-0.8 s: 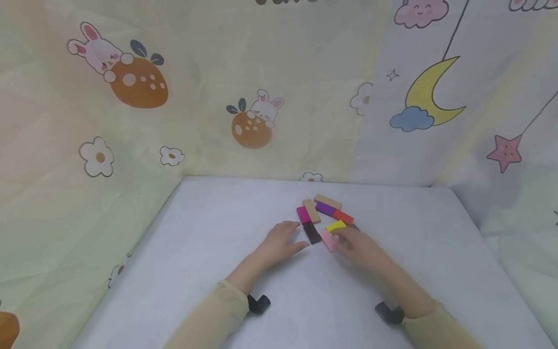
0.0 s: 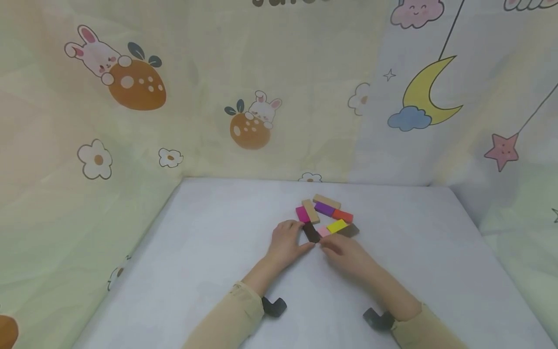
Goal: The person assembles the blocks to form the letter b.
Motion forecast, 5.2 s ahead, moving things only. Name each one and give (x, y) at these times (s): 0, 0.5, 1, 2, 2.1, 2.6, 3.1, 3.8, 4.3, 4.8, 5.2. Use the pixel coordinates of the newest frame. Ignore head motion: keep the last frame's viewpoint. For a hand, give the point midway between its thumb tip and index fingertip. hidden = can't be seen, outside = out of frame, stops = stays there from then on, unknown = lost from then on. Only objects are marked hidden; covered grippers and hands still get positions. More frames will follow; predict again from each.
black block: (311, 233) (308, 238) (302, 248) (299, 256) stops
left hand: (310, 235) (307, 240) (301, 249) (298, 257) stops
right hand: (323, 249) (327, 246) (326, 248) (304, 257) (304, 258) (305, 239) (302, 231) (307, 226) (303, 230) (304, 227) (301, 223)

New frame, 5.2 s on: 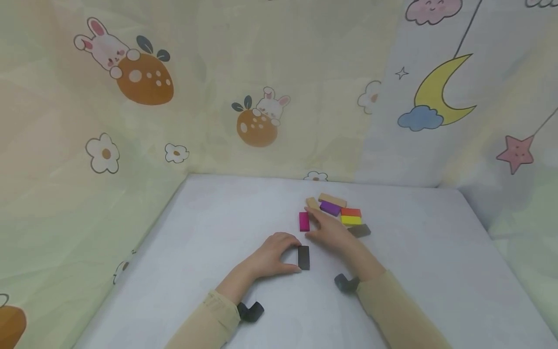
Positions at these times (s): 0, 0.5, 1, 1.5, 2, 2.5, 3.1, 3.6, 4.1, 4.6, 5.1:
magenta block: (304, 222) (304, 223) (304, 224) (304, 231) stops
right hand: (306, 222) (307, 221) (307, 223) (307, 232) (306, 236) (307, 236) (307, 238) (308, 240) (308, 240) (307, 239) (312, 233)

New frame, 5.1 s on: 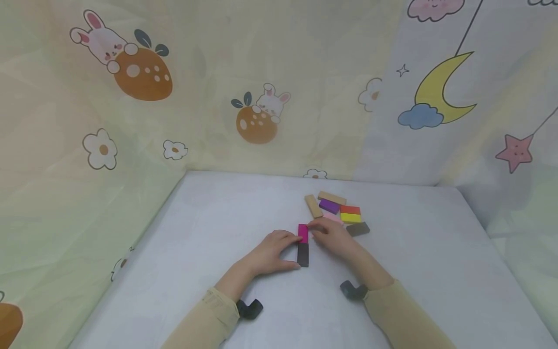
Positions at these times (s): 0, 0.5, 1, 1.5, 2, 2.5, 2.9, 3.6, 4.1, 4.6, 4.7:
long natural wood block: (313, 207) (313, 207) (312, 207) (312, 207) (311, 207) (311, 207) (309, 205) (302, 210) stops
right hand: (311, 231) (326, 220) (323, 219) (320, 210) (316, 204) (315, 205) (311, 204) (305, 212) stops

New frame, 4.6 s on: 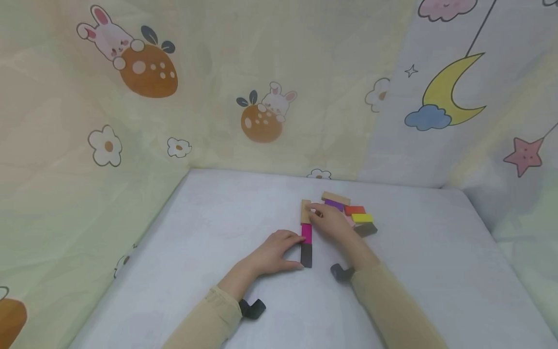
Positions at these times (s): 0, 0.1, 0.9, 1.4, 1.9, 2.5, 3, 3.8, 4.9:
right hand: (309, 210) (310, 211) (310, 214) (309, 216) (308, 218) (307, 219) (308, 219) (308, 219) (346, 197)

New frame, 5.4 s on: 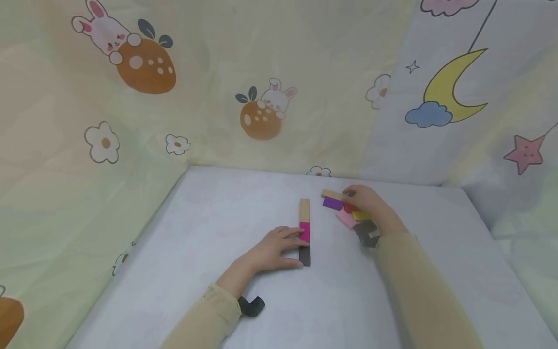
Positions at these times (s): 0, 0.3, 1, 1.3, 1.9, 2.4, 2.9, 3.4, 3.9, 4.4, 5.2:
long natural wood block: (334, 195) (335, 195) (336, 193) (330, 190) (322, 192) (317, 193) (316, 191) (316, 190) (314, 189) (315, 189) (306, 186)
right hand: (345, 198) (346, 197) (348, 195) (344, 192) (332, 188) (324, 184) (323, 186) (323, 185) (317, 186) (317, 186) (310, 186)

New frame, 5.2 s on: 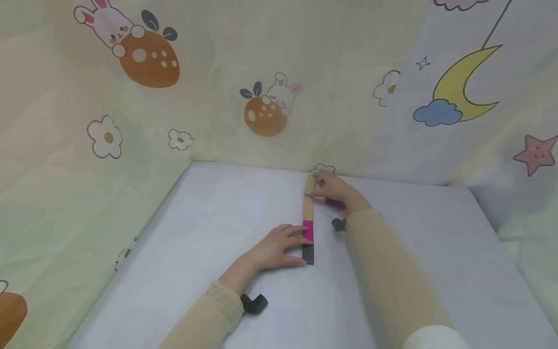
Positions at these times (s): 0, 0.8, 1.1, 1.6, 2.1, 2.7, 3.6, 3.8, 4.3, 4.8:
yellow block: (371, 214) (371, 214) (371, 214) (371, 214) (371, 214) (382, 211) stops
right hand: (314, 184) (313, 185) (313, 184) (325, 194) (338, 219) (350, 226) (347, 217) (349, 210) (340, 206) (338, 203)

